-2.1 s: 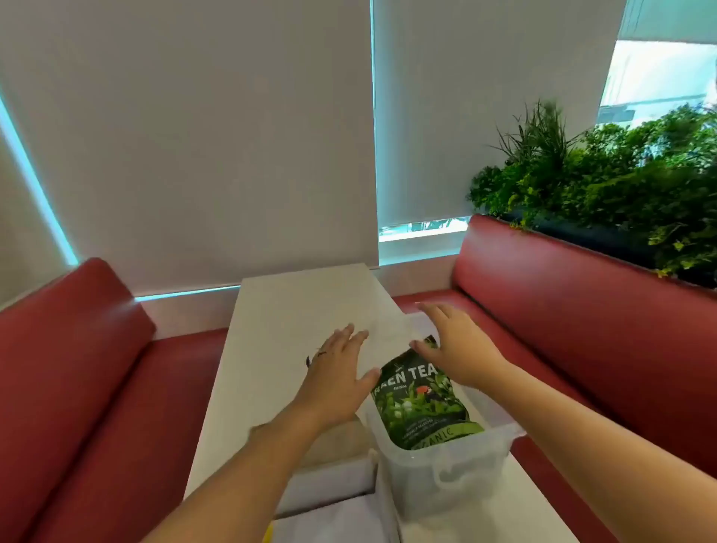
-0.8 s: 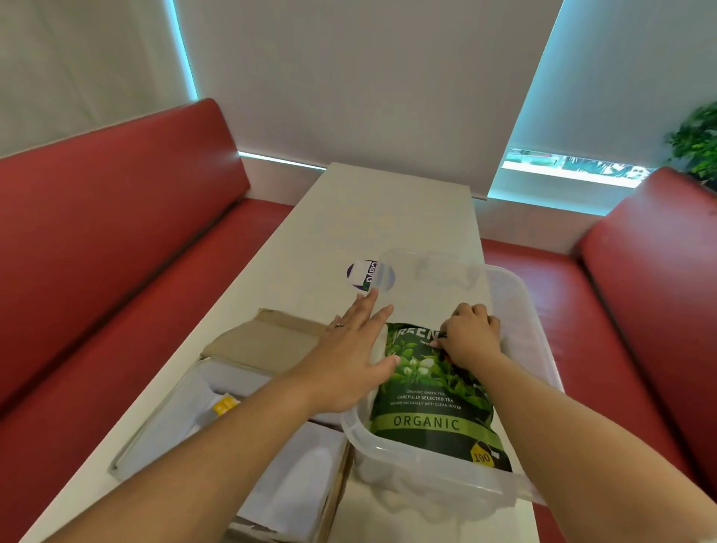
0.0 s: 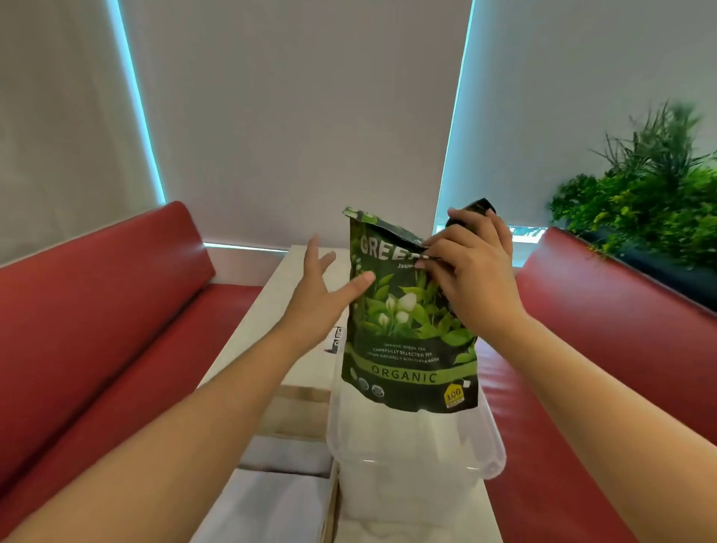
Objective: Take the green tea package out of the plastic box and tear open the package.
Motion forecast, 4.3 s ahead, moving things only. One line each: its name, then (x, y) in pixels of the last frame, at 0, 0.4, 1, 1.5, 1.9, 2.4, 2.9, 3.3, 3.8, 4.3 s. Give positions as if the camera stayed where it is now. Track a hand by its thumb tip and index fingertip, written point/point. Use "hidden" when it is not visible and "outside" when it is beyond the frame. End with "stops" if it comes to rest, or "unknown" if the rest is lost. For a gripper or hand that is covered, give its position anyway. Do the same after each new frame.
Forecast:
green tea pouch: (411, 317) hidden outside hidden hidden outside outside outside outside hidden
left hand: (370, 271)/(321, 232) (335, 305)/(327, 268) outside/(355, 501) (412, 495)/(391, 542) (442, 506)/outside (455, 525)/outside (448, 527)/outside (443, 528)/outside (435, 540)/outside (434, 523)/outside
right hand: (419, 254)/(425, 256) (399, 291)/(413, 284) (419, 483)/(417, 476) (440, 529)/(447, 535) (438, 531)/(429, 534) outside/(435, 520) outside/(427, 510) outside (465, 535)/outside outside

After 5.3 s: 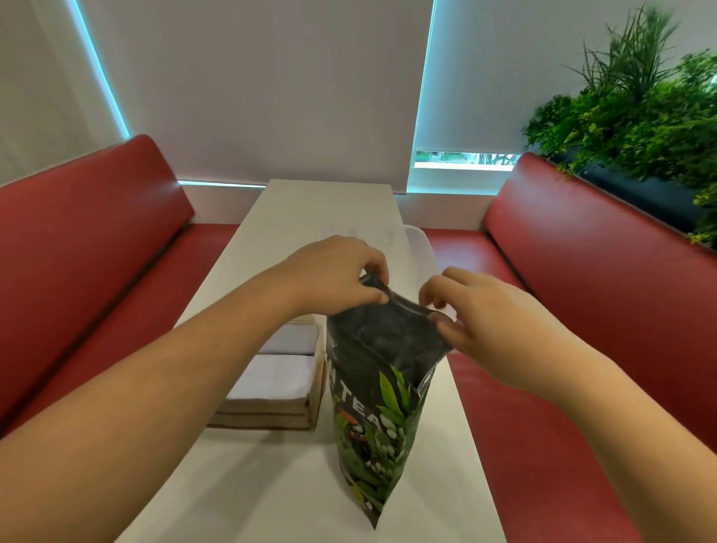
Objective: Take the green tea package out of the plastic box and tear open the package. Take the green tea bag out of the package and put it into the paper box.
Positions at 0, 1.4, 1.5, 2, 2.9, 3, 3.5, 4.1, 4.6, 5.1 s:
green tea pouch: (381, 392) (231, 244) (188, 220) (191, 196) (234, 258) (235, 261) (250, 264) (226, 222) (220, 223) (240, 260)
left hand: (392, 290)/(391, 275) (198, 116)/(183, 125) (158, 100)/(143, 109) (142, 100)/(136, 114) (184, 224)/(187, 240) (198, 258)/(197, 281) (195, 264)/(194, 256) (153, 186)/(148, 179) (148, 182)/(140, 175) (180, 232)/(180, 225)
right hand: (426, 311)/(427, 307) (273, 230)/(277, 233) (227, 215)/(231, 208) (209, 223)/(231, 191) (269, 257)/(262, 238) (272, 258)/(264, 240) (279, 255)/(268, 243) (280, 254)/(271, 234) (275, 257)/(261, 235) (278, 279)/(267, 263)

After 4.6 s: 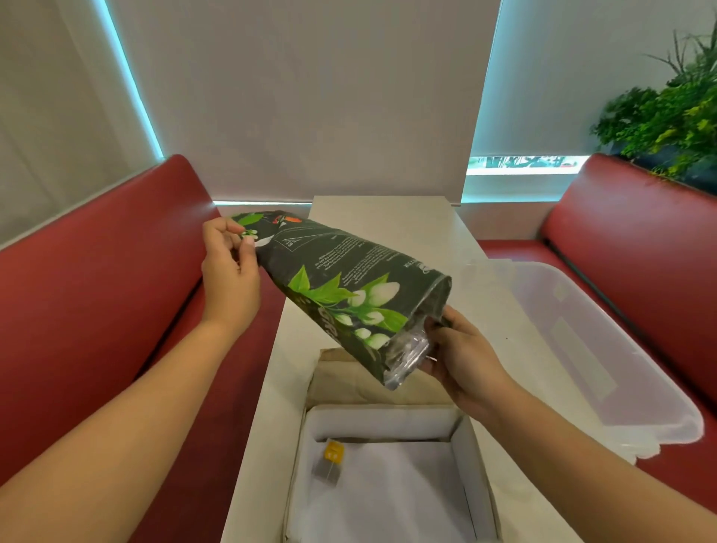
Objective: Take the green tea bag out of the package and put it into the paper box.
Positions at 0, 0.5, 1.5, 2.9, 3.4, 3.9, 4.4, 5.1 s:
green tea pouch: (350, 291) (358, 329) (365, 350) (350, 340) (342, 352) (347, 344) (352, 350) (345, 341)
bunch of pyramid tea bags: hidden hidden hidden (390, 436) (378, 460) stops
bunch of pyramid tea bags: hidden hidden hidden hidden hidden hidden (395, 430) (398, 522)
left hand: (250, 239)/(245, 233) (273, 291)/(275, 283) (352, 301)/(353, 300) (332, 295)/(367, 282) (333, 301)/(366, 289) (343, 303)/(375, 291) (324, 322)/(371, 292) (320, 321)/(365, 284)
right hand: (423, 334)/(403, 305) (414, 356)/(401, 336) (406, 336)/(417, 309) (409, 456)/(396, 447) (403, 436)/(386, 417) (360, 387)/(348, 363) (419, 442)/(405, 428) (398, 483)/(392, 455)

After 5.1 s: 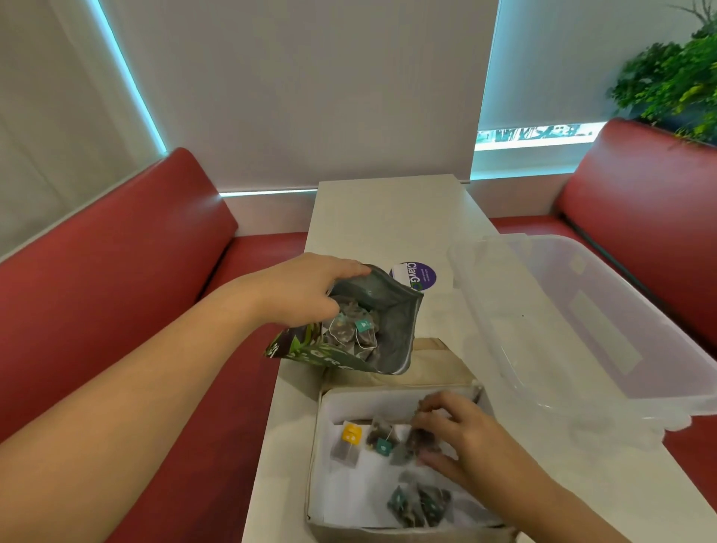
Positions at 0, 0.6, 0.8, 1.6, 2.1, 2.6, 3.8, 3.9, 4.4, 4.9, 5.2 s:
green tea pouch: (356, 322) (362, 328) (360, 326) (362, 331) (356, 332) (340, 320) (353, 332) (354, 332) (351, 333) (356, 336) (356, 337)
bunch of pyramid tea bags: hidden hidden hidden (425, 439) (423, 463) hidden hidden hidden hidden hidden hidden
bunch of pyramid tea bags: hidden hidden hidden hidden hidden hidden (405, 392) (408, 398) (393, 439) hidden hidden
left hand: (330, 304)/(374, 264) (333, 321)/(385, 283) (329, 319)/(380, 280) (333, 314)/(376, 271) (334, 321)/(380, 280) (305, 311)/(360, 270) (321, 316)/(366, 270) (321, 315)/(366, 271) (324, 318)/(370, 275) (322, 319)/(368, 275) (327, 323)/(374, 279)
right hand: (417, 461)/(409, 434) (346, 360)/(325, 322) (342, 357)/(336, 339) (432, 457)/(414, 449) (375, 367)/(360, 344) (307, 347)/(315, 331) (445, 433)/(429, 425) (447, 445)/(436, 438) (383, 388)/(354, 363) (439, 449)/(421, 445) (404, 396)/(382, 366)

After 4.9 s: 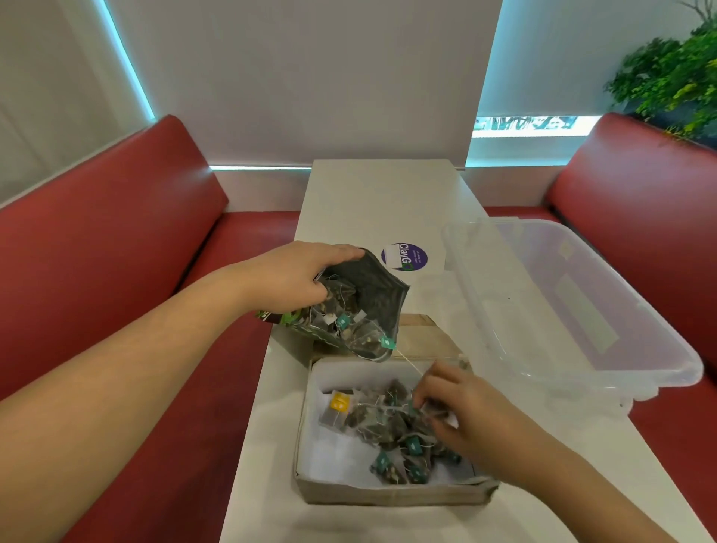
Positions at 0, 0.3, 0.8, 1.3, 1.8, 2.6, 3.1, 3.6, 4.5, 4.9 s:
green tea pouch: (350, 305) (349, 306) (350, 305) (354, 310) (349, 305) (351, 311) (347, 301) (341, 293) stops
bunch of pyramid tea bags: hidden hidden (394, 332) (427, 449) hidden hidden hidden hidden hidden hidden
bunch of pyramid tea bags: hidden hidden hidden hidden hidden hidden hidden (363, 314) (368, 391) hidden
left hand: (316, 286)/(364, 246) (321, 291)/(370, 250) (321, 290)/(369, 249) (322, 291)/(370, 251) (326, 296)/(375, 255) (315, 294)/(366, 253) (313, 289)/(363, 247) (307, 283)/(354, 239) (302, 288)/(349, 239) (302, 286)/(350, 237)
right hand: (425, 413)/(408, 408) (394, 363)/(374, 334) (405, 334)/(380, 325) (418, 378)/(394, 365) (353, 335)/(351, 326) (412, 339)/(374, 336) (325, 327)/(313, 313) (390, 340)/(371, 324) (371, 342)/(346, 309) (373, 329)/(348, 327)

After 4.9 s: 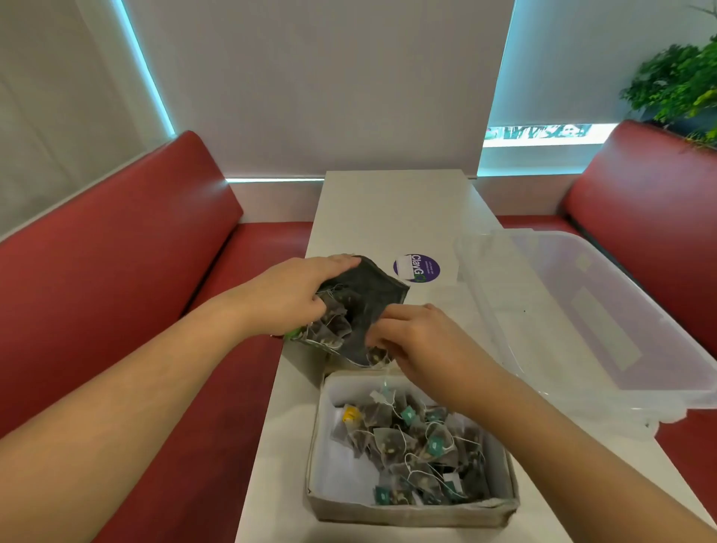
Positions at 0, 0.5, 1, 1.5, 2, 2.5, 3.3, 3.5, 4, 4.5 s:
green tea pouch: (351, 310) (352, 313) (355, 314) (340, 307) (342, 305) (348, 305) (352, 312) (348, 300) (346, 293) (350, 300)
bunch of pyramid tea bags: (381, 354) (433, 408) hidden hidden hidden hidden hidden hidden hidden hidden
bunch of pyramid tea bags: hidden hidden hidden hidden (370, 325) (373, 435) (366, 432) hidden hidden hidden
left hand: (315, 300)/(362, 252) (314, 302)/(359, 254) (318, 311)/(372, 269) (293, 301)/(352, 257) (307, 292)/(354, 246) (309, 296)/(350, 247) (310, 304)/(361, 259) (305, 292)/(358, 249) (299, 287)/(352, 242) (310, 292)/(354, 244)
right hand: (386, 344)/(361, 342) (448, 409)/(433, 389) (345, 358)/(320, 314) (290, 342)/(303, 330) (388, 329)/(362, 322) (387, 434)/(365, 425) (326, 336)/(314, 311) (303, 327)/(308, 299) (310, 322)/(313, 309) (384, 358)/(373, 354)

